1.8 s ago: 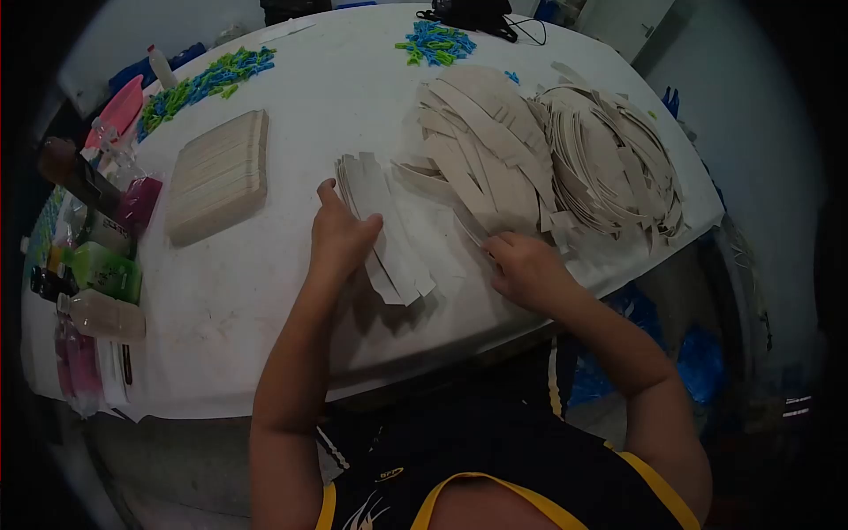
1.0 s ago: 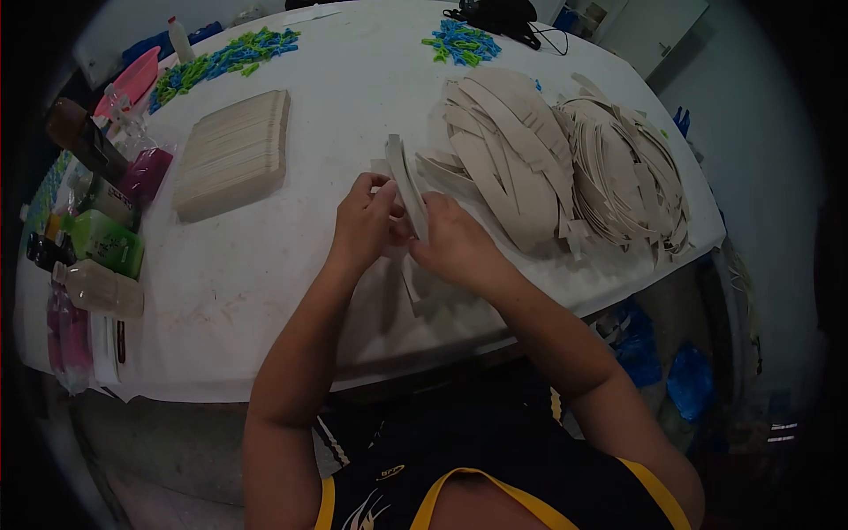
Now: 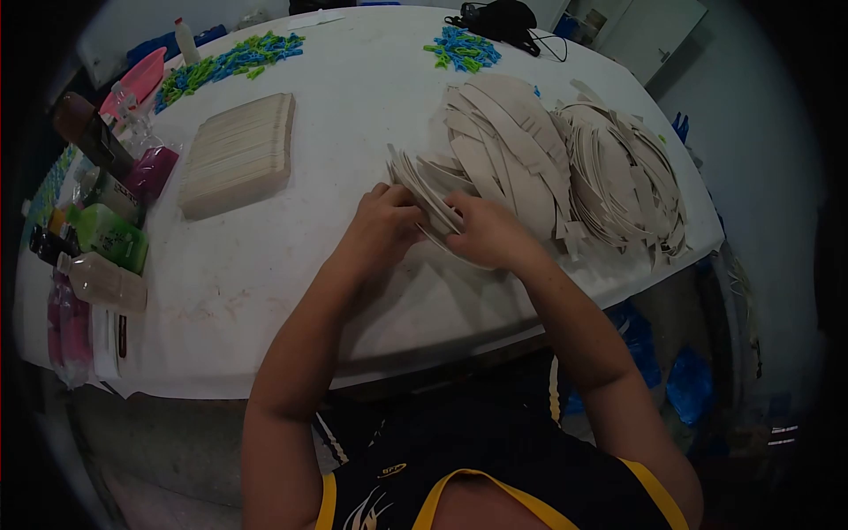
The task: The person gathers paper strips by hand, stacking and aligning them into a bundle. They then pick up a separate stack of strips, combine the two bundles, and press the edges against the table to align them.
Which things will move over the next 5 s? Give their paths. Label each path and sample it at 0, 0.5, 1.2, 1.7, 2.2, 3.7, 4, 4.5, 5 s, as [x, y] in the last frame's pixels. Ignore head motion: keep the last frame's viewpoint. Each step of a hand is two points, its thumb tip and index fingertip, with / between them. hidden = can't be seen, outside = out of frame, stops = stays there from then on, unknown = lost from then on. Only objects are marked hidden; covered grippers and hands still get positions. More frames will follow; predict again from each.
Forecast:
bundle of beige paper strips: [437, 216] [451, 223] [444, 243] [436, 256] [434, 259] [410, 273] [414, 264] [422, 259] [422, 259]
thin bunch of beige paper strips: hidden hidden hidden [519, 143] [512, 135] [420, 235] [420, 251] hidden hidden
left hand: [415, 237]/[423, 220] [429, 250]/[445, 212] [424, 276]/[434, 254] [430, 273]/[447, 244] [430, 278]/[439, 255] [400, 293]/[412, 268] [398, 294]/[419, 252] [405, 295]/[436, 235] [415, 280]/[434, 222]
right hand: [452, 236]/[452, 206] [466, 216]/[463, 218] [472, 244]/[472, 233] [503, 103]/[532, 74] [485, 105]/[515, 84] [434, 261]/[425, 221] [460, 275]/[434, 250] [431, 211]/[429, 194] [462, 176]/[462, 169]

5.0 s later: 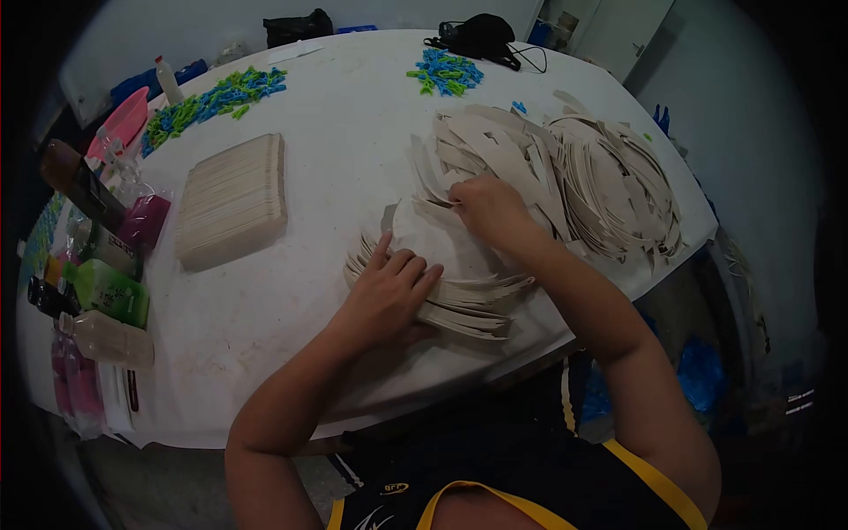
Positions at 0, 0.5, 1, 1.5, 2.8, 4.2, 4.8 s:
beige paper strip: [448, 212] [459, 283] hidden hidden hidden hidden hidden
left hand: [425, 318]/[440, 262] [432, 329]/[449, 256] [436, 332]/[452, 278] [435, 348]/[453, 297] [438, 345]/[439, 286] stops
right hand: [460, 209]/[459, 201] [509, 283]/[502, 277] [509, 186]/[526, 162] [501, 218]/[504, 198] [490, 160]/[496, 131] [489, 128]/[491, 126] [614, 435]/[612, 430]

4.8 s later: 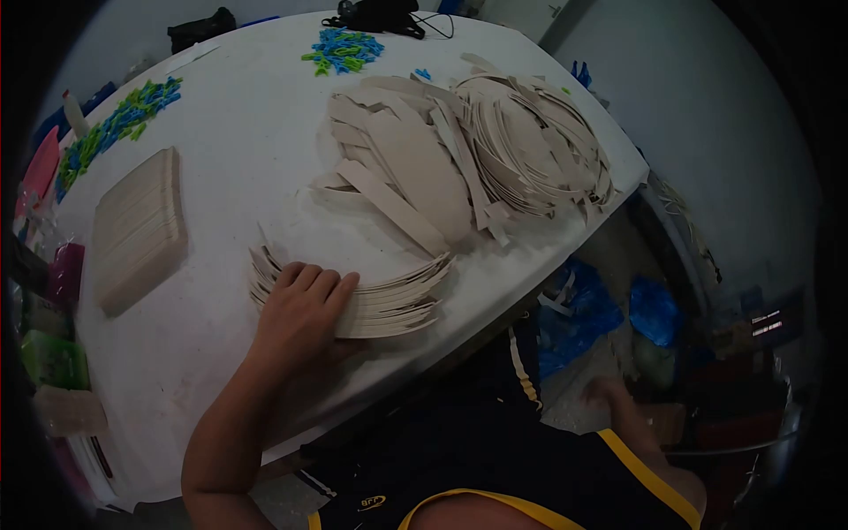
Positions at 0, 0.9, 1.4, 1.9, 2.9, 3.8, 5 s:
right hand: [579, 391]/[575, 386] [361, 138]/[351, 125] [370, 124]/[365, 115] [371, 124]/[363, 118] [342, 155]/[338, 154] [338, 154]/[336, 153] [574, 412]/[577, 407]

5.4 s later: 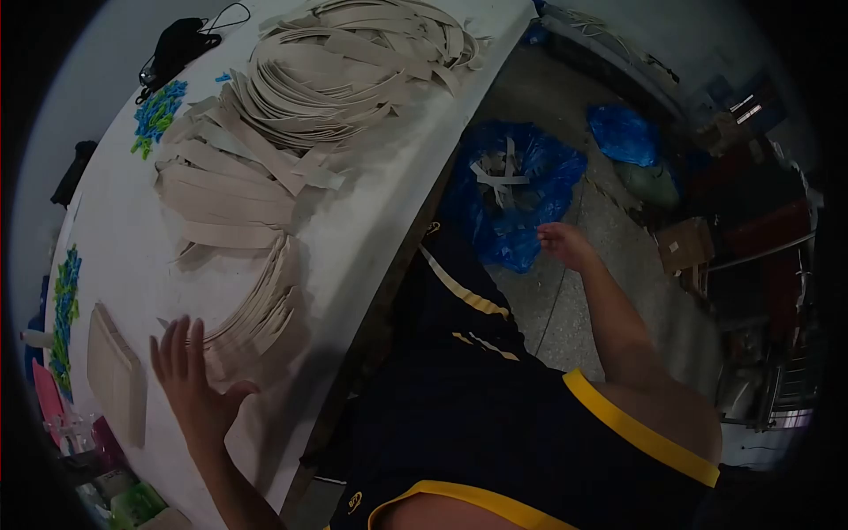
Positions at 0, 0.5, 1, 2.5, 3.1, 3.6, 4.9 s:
beige paper strip: hidden hidden hidden hidden hidden [211, 144] [308, 75]
left hand: [256, 379]/[198, 324] [161, 427]/[114, 396] [177, 443]/[131, 403] [268, 387]/[215, 316] [263, 359]/[224, 305] stops
right hand: [547, 227]/[540, 227] [533, 280]/[534, 276] [504, 286]/[505, 285] [466, 212]/[472, 204] [233, 227]/[222, 164] [235, 216]/[232, 167] [344, 83]/[338, 78]

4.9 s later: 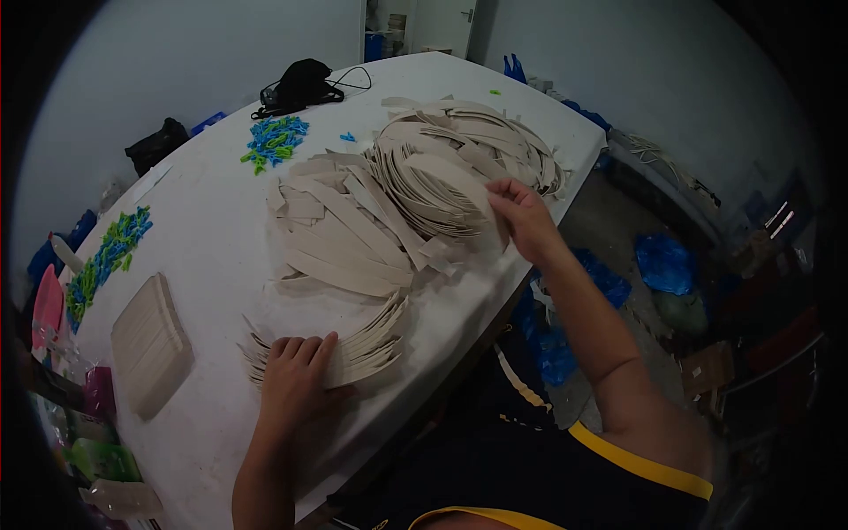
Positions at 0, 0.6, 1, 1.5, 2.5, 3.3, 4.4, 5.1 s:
beige paper strip: [461, 178] [458, 121] hidden hidden hidden hidden hidden hidden
beige paper strip: hidden [390, 214] [384, 211] [393, 204] [400, 204] [338, 325] hidden hidden
right hand: [489, 195]/[481, 189] [444, 112]/[446, 103] [400, 236]/[409, 218] [405, 217]/[408, 199] [410, 226]/[409, 208] [354, 330]/[334, 326] [328, 270]/[328, 252] [360, 272]/[351, 222]

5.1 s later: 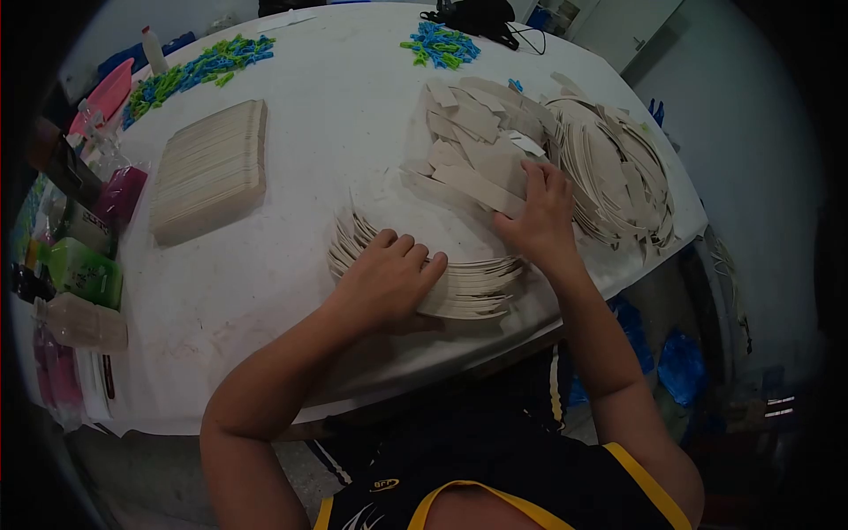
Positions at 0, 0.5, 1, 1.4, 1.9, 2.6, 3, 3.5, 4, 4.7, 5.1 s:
thick stack of beige paper strips: [488, 179] [488, 174] [490, 169] [493, 168] [491, 169] [524, 160] [522, 155] [432, 245] hidden hidden hidden
right hand: [501, 213]/[524, 163] [502, 212]/[525, 168] [511, 210]/[533, 174] [518, 205]/[533, 183] [520, 204]/[533, 179] [570, 203]/[562, 187] [571, 225]/[565, 193] [463, 270]/[458, 241] [477, 335]/[477, 256] [484, 328]/[492, 243] [481, 324]/[479, 245]

